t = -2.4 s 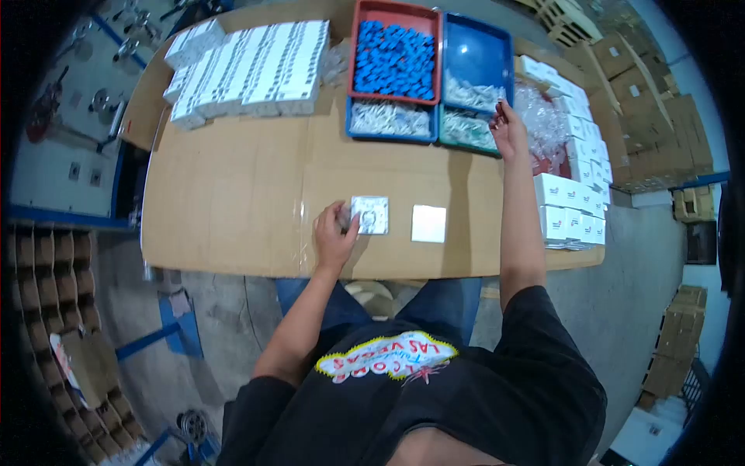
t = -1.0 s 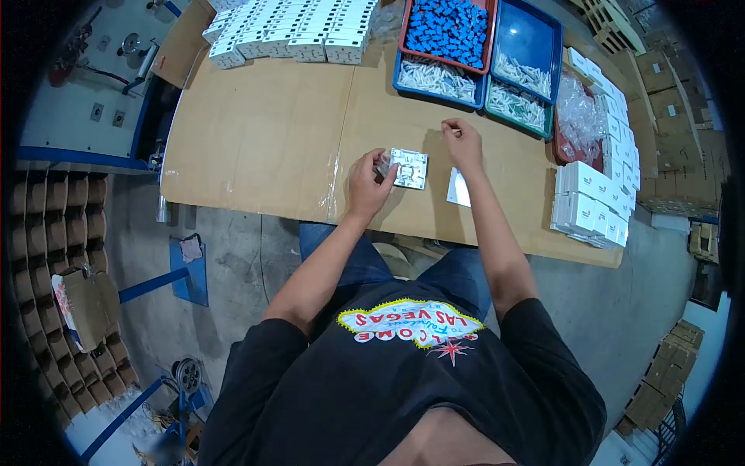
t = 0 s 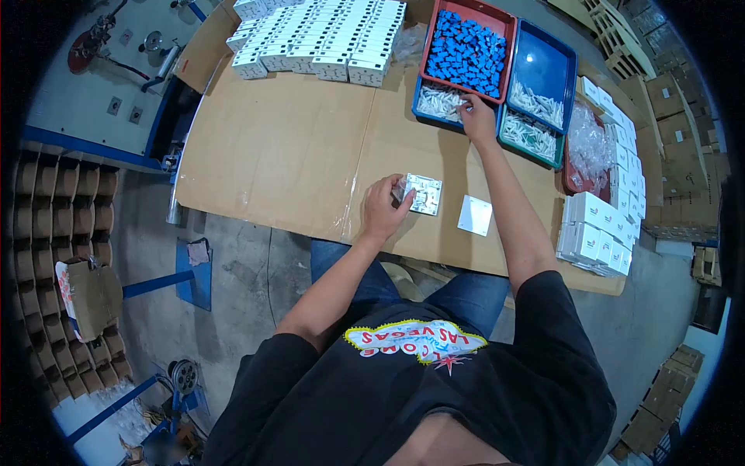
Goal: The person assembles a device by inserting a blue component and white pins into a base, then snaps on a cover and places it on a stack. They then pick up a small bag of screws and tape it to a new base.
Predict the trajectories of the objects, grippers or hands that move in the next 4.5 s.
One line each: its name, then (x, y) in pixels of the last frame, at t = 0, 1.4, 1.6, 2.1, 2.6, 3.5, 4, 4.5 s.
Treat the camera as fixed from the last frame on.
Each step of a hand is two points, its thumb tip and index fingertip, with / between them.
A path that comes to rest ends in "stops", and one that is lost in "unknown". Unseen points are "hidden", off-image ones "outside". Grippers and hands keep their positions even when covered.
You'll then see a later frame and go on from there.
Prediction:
small clear plastic bag: (399, 190) (434, 226) (438, 225) (443, 224) (449, 223) (423, 237) stops
left hand: (412, 193)/(400, 178) (433, 205)/(452, 214) (435, 203)/(454, 214) (435, 202)/(457, 211) (441, 201)/(460, 208) (417, 219)/(436, 232) (422, 222)/(440, 236) (423, 217)/(443, 231)
right hand: (458, 107)/(462, 101) (448, 206)/(450, 202) (453, 206)/(453, 202) (456, 206)/(451, 204) (458, 206)/(446, 210) (534, 152)/(536, 150) (528, 137)/(529, 139) (475, 195)/(473, 188)

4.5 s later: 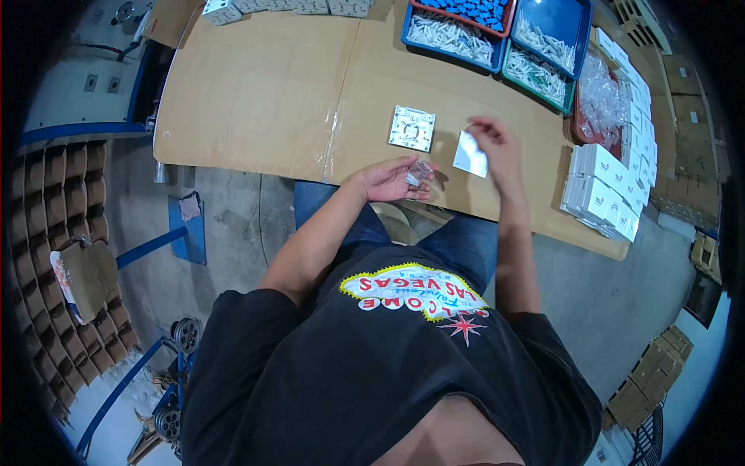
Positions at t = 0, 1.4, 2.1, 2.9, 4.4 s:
small clear plastic bag: (418, 174) (418, 177) (421, 179) (416, 181) (458, 167)
left hand: (413, 154)/(436, 169) (413, 156)/(435, 171) (418, 162)/(440, 175) (413, 162)/(433, 175) (458, 164)/(463, 160)
right hand: (473, 130)/(471, 123) (458, 134)/(452, 134) (568, 65)/(565, 59) (547, 73)/(550, 68) (473, 174)/(472, 167)

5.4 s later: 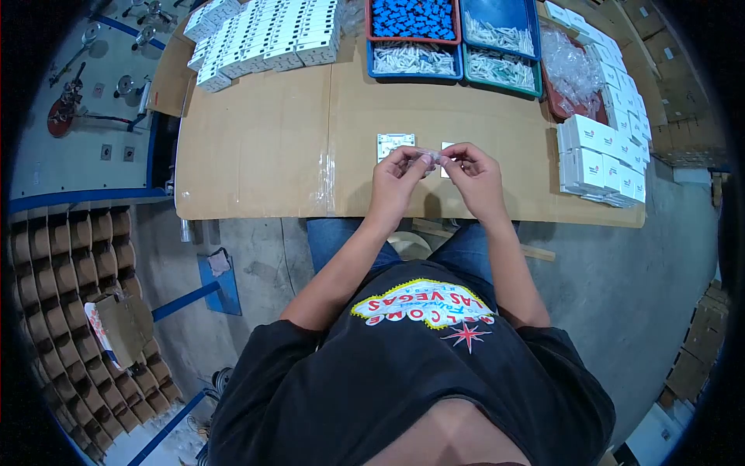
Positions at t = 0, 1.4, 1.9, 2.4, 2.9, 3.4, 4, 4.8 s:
small clear plastic bag: (432, 161) (430, 161) (429, 160) (431, 162) (430, 163) (428, 162) (432, 167) (421, 192)
left hand: (426, 158)/(427, 155) (423, 155)/(428, 154) (422, 155)/(427, 154) (423, 156)/(425, 150) (427, 159)/(429, 154) (427, 159)/(428, 154) (428, 159)/(429, 155) (414, 218)/(409, 207)
right hand: (442, 161)/(441, 156) (442, 158)/(441, 152) (439, 160)/(439, 154) (440, 159)/(441, 155) (438, 161)/(439, 158) (435, 160)/(438, 158) (435, 161)/(438, 159) (431, 188)/(427, 186)

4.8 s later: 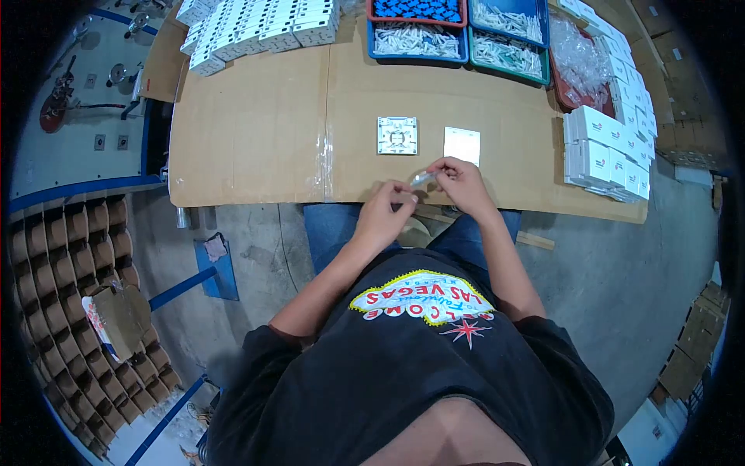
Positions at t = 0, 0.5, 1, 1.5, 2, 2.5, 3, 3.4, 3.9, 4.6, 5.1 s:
small clear plastic bag: (423, 178) (398, 137) (398, 139) (398, 143) (398, 144) (398, 145) (404, 145) stops
left hand: (415, 205)/(411, 194) (391, 142)/(389, 135) (389, 147)/(390, 139) (386, 140)/(384, 131) (386, 145)/(385, 139) (396, 166)/(387, 145) (406, 169)/(384, 125) (412, 167)/(384, 124) stops
right hand: (434, 175)/(430, 173) (408, 138)/(407, 132) (409, 145)/(408, 139) (410, 150)/(409, 144) (411, 153)/(411, 151) (417, 160)/(412, 155) (425, 155)/(419, 147) (430, 135)/(427, 130) outside outside outside

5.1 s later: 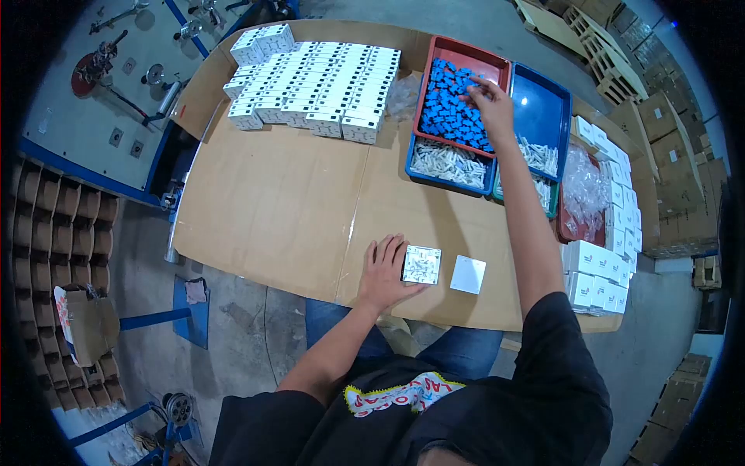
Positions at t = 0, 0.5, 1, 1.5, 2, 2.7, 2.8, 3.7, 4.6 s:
white square device base: (421, 264) (421, 264) (421, 264) (421, 264) (421, 264) (421, 264) (421, 264) (431, 295) (425, 309)
white square cover: (468, 274) (468, 274) (468, 274) (468, 274) (468, 274) (468, 274) (468, 274) (508, 293) (502, 282)
small clear plastic bag: (421, 267) (421, 267) (421, 267) (421, 267) (421, 267) (421, 267) (421, 267) (429, 296) (424, 309)
small blue component: hidden (459, 208) (445, 236) (416, 255) (411, 253) (411, 252) (411, 252) (438, 279) (437, 295)
left hand: (425, 285)/(406, 244) (426, 288)/(407, 244) (425, 287)/(405, 244) (422, 285)/(406, 244) (422, 285)/(405, 243) (425, 285)/(406, 244) (425, 285)/(406, 245) (428, 323)/(433, 274) (409, 278)/(440, 283)
right hand: (469, 89)/(469, 80) (469, 208)/(457, 205) (458, 237)/(446, 234) (417, 261)/(419, 250) (413, 259)/(413, 248) (458, 273)/(472, 261) (470, 282)/(487, 276) (519, 284)/(514, 269) (530, 276)/(505, 260)

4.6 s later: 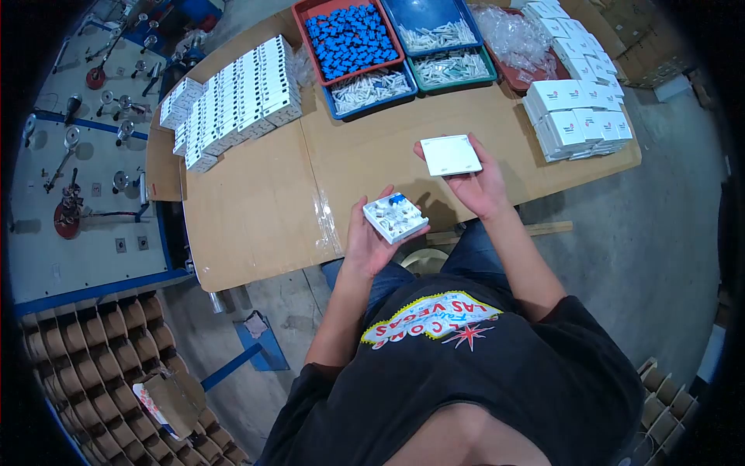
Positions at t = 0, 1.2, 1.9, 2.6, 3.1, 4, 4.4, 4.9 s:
white square device base: (396, 218) (388, 212) (385, 218) (395, 204) (383, 190) (390, 197) (392, 205) (392, 208)
white square cover: (451, 155) (378, 221) (381, 221) (380, 208) (372, 199) (381, 208) stops
left hand: (360, 197)/(395, 188) (372, 192)/(403, 192) (370, 194)/(400, 193) (374, 194)/(402, 187) (375, 203)/(368, 178) (395, 208)/(389, 190) (403, 211)/(400, 197) (386, 199)/(382, 186)
right hand: (474, 134)/(438, 133) (388, 239)/(377, 206) (392, 249)/(377, 211) (391, 237)/(392, 168) (400, 202)/(400, 182) (400, 210)/(395, 177) (398, 211)/(391, 192) (402, 203)/(396, 172)

